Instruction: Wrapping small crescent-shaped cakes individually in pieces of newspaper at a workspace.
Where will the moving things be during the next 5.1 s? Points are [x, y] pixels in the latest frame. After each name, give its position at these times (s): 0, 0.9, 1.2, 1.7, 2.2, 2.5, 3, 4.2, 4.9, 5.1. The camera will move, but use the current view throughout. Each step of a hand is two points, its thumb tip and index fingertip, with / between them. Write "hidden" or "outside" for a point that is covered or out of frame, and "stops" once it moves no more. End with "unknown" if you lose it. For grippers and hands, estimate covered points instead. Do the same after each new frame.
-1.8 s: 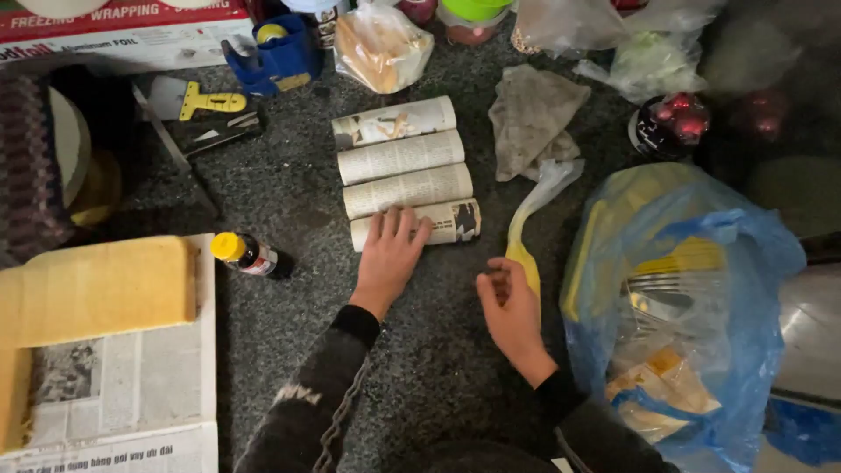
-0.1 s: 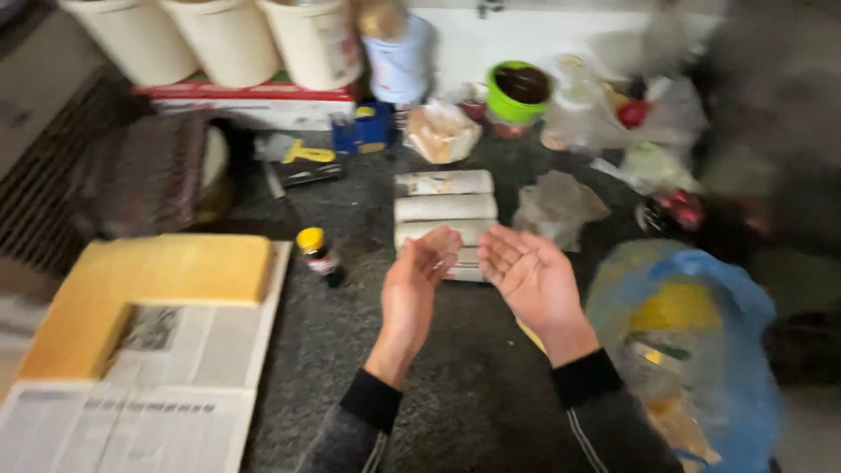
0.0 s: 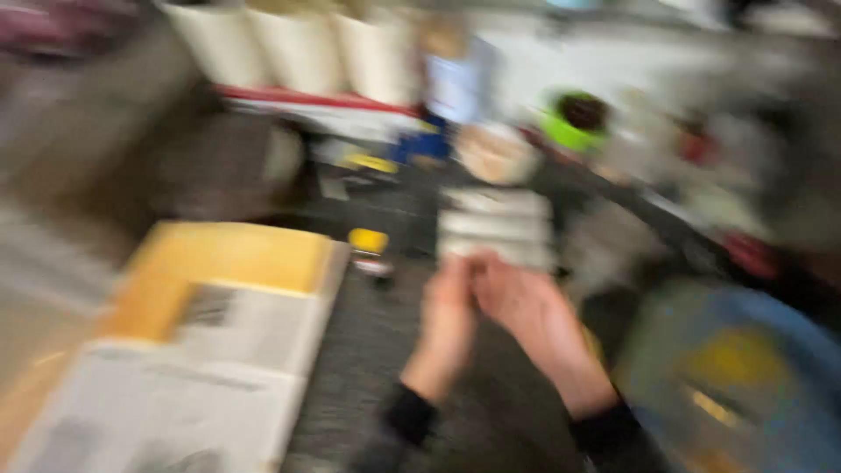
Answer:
yellow crescent tray: hidden hidden hidden hidden hidden hidden hidden [718, 362] [777, 377] [776, 378]
left hand: [460, 252]/[495, 257] outside outside unknown
right hand: [519, 273]/[487, 263] outside outside outside outside [793, 413]/[756, 396] [764, 361]/[743, 351] [803, 372]/[795, 345] [772, 369]/[775, 340] [769, 368]/[776, 337]

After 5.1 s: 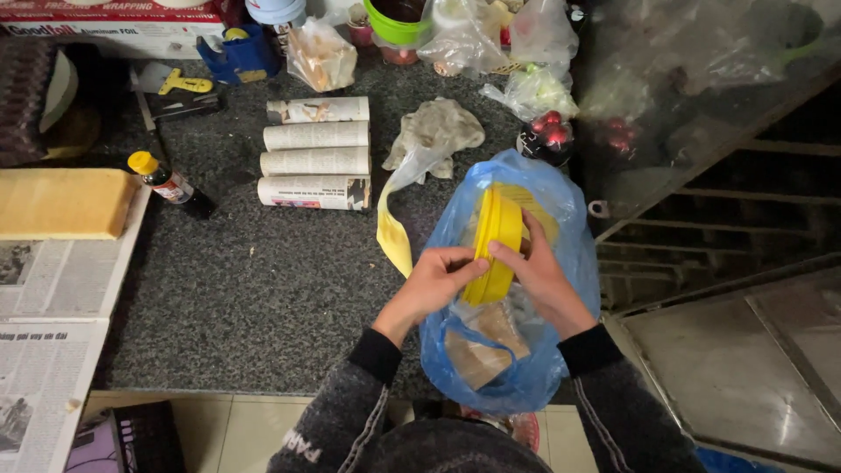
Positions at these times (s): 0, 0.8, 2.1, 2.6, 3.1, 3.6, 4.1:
dark bottle with yellow cap: [171, 185] [171, 185] [171, 185] [171, 185] [181, 178] [176, 129] [176, 129]
yellow crescent tray: [499, 246] [477, 249] [307, 256] [236, 252] [251, 212] [243, 212] [196, 247]
yellow crescent tray: hidden [501, 247] [454, 254] [458, 247] stops
left hand: [494, 262]/[495, 268] [460, 256]/[456, 270] [292, 264]/[304, 273] [228, 282]/[233, 285] [207, 189]/[185, 189] [176, 164]/[166, 162] [191, 270]/[185, 293]
right hand: [489, 237]/[523, 211] [490, 223]/[504, 209] [449, 221]/[452, 212] [227, 264]/[250, 228] [234, 209]/[257, 195] [222, 210]/[255, 198] [184, 255]/[202, 238]

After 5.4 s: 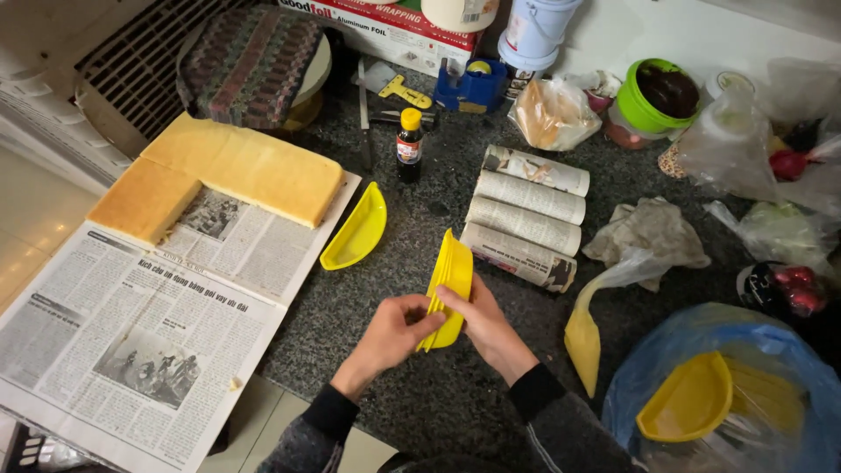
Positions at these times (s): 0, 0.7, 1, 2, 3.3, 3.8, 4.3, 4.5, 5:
yellow crescent tray: [449, 290] [468, 298] [446, 302] [409, 348] hidden hidden [375, 315] stops
newspaper cake wrapper: [536, 171] [536, 171] [536, 171] [536, 171] [536, 170] [542, 173] [528, 189] [497, 272] [495, 317]
left hand: [446, 317]/[442, 318] [413, 257]/[410, 256] [444, 316]/[450, 309] [388, 381]/[378, 355] [532, 185]/[556, 156] [536, 188]/[564, 153] [526, 207]/[563, 166] [502, 286]/[535, 259] [486, 309]/[499, 294]
right hand: [431, 284]/[449, 270] [452, 285]/[475, 278] [428, 297]/[448, 281] [393, 356]/[412, 329] [564, 264]/[552, 261] [568, 270]/[555, 271] [585, 289]/[570, 284] [592, 306]/[585, 300] [502, 355]/[501, 331]

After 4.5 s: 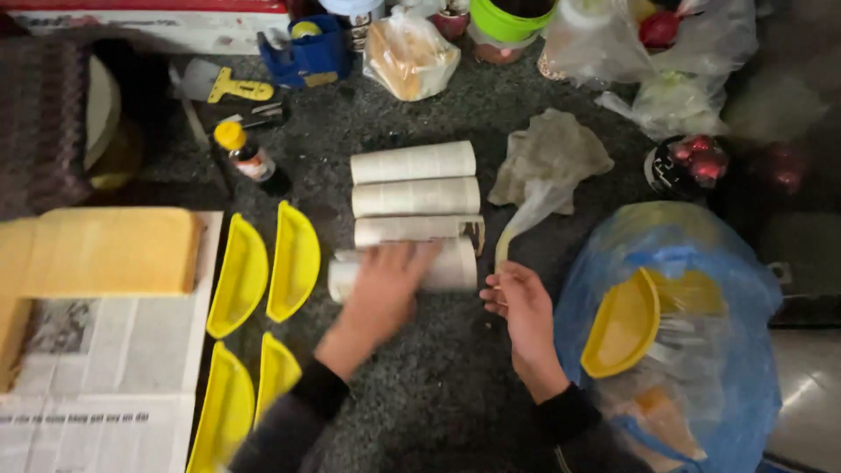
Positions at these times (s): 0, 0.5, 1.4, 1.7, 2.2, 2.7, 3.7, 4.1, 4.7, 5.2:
yellow crescent tray: [277, 374] [277, 374] [277, 374] [277, 374] [277, 374] [277, 374] [363, 373] [431, 351] stops
newspaper cake wrapper: [405, 269] [415, 325] [412, 319] [412, 320] [402, 282] [412, 383] stops
left hand: [415, 283]/[436, 244] [402, 320]/[410, 298] [411, 268]/[395, 268] [421, 309]/[418, 304] [404, 242]/[399, 245] outside/[434, 468] [364, 420]/[369, 408] [414, 387]/[418, 379] [413, 310]/[427, 262] [415, 323]/[436, 269]
right hand: [507, 275]/[501, 266] [432, 365]/[426, 337] [430, 365]/[422, 353] [428, 361]/[423, 353] [404, 311]/[409, 295] [516, 340]/[507, 331] [493, 345]/[488, 330] [509, 324]/[504, 313] [513, 311]/[506, 300] [512, 312]/[505, 299]

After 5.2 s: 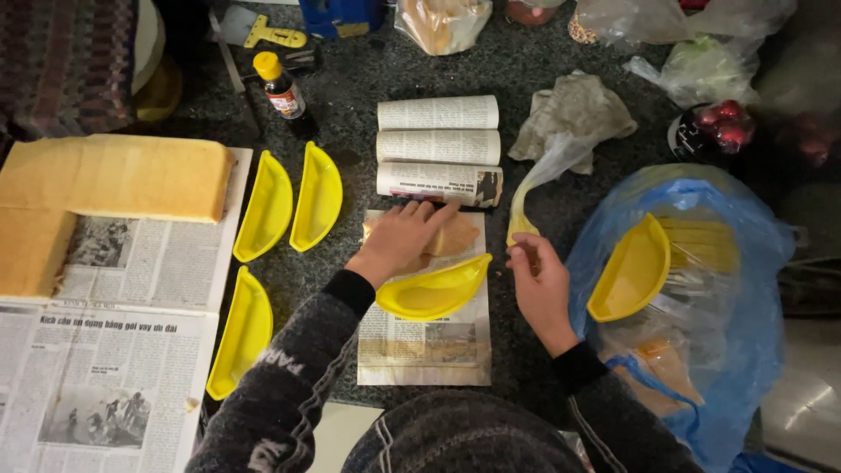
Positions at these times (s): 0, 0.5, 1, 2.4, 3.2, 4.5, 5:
small crescent-shaped cake: [427, 234] [434, 246] [449, 289] [433, 296] [434, 292] hidden hidden
left hand: [427, 258]/[451, 207] [442, 286]/[445, 205] [453, 325]/[458, 258] [404, 316]/[386, 294] [412, 315]/[386, 279] unknown
right hand: [520, 246]/[515, 236] [532, 246]/[535, 227] [495, 252]/[497, 229] [456, 321]/[448, 273] [460, 313]/[455, 270] unknown

